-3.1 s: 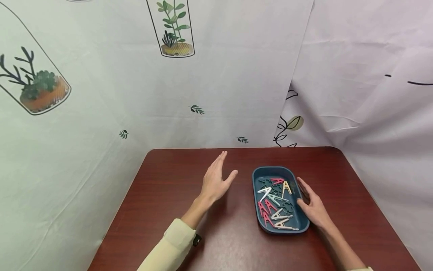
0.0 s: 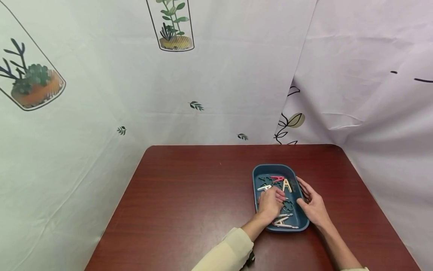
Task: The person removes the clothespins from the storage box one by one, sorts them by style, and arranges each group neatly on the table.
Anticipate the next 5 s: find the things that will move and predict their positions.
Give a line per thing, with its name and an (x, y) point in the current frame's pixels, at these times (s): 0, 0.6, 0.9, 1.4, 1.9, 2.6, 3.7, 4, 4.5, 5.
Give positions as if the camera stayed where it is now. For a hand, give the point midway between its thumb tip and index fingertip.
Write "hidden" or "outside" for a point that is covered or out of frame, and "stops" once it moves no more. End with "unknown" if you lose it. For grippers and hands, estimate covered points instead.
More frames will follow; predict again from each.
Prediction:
dark green round clip: (288, 205) (289, 205) (291, 208) (293, 210) (293, 203) (293, 194) (251, 171) (234, 169) (230, 175) (230, 178)
left hand: (283, 203) (287, 203) (289, 206) (292, 206) (291, 200) (289, 190) (247, 167) (231, 165) (227, 171) (228, 173)

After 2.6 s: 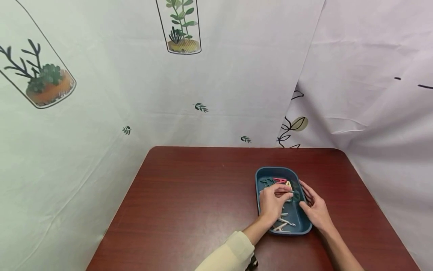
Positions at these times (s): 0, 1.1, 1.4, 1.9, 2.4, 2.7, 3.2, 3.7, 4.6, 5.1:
dark green round clip: (296, 196) (254, 173) (238, 171) (233, 177) stops
left hand: (292, 192) (250, 169) (234, 166) (230, 172) (231, 175) (231, 174) (230, 167) (247, 154) (279, 177) (279, 185)

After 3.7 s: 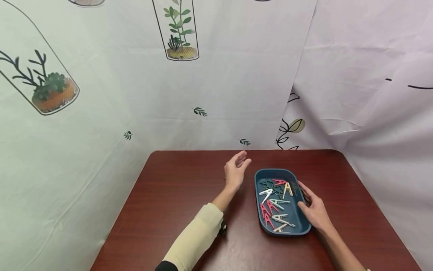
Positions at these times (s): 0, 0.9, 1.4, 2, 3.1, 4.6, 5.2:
dark green round clip: (278, 191) (278, 190) (278, 189) (280, 191) (282, 193) (289, 187) (292, 186)
left hand: (246, 156) (278, 178) (278, 186) (280, 188) (282, 192) (289, 184) (290, 184)

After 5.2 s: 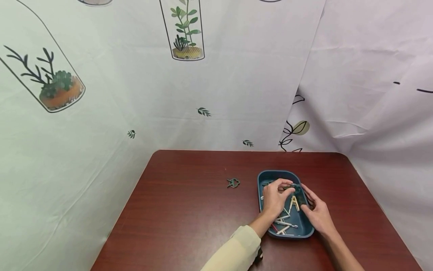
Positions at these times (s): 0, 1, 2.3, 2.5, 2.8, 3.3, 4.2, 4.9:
dark green round clip: (296, 189) (270, 176) (236, 196) stops
left hand: (294, 187) (266, 174) (232, 192) (232, 192) (232, 192) (232, 192) (229, 180) (246, 166)

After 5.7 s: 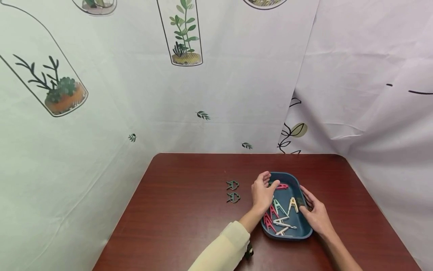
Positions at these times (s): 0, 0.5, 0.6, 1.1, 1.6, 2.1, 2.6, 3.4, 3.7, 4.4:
dark green round clip: (269, 187) (269, 187) (269, 187) (273, 186) (276, 189) (280, 189) (282, 186) (286, 182) (284, 180) (268, 171)
left hand: (273, 177) (271, 181) (270, 181) (270, 184) (273, 189) (280, 189) (283, 186) (286, 182) (284, 179) (264, 169)

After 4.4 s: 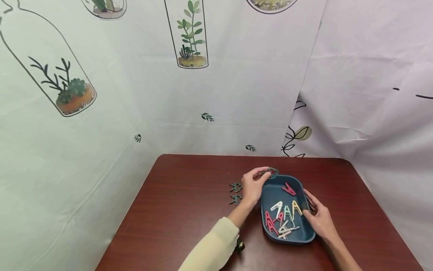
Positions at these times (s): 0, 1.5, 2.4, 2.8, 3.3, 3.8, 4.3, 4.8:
dark green round clip: (272, 173) (239, 213) stops
left hand: (268, 172) (234, 210) (233, 213) (229, 195) (240, 171) (266, 166) (281, 174) (287, 183)

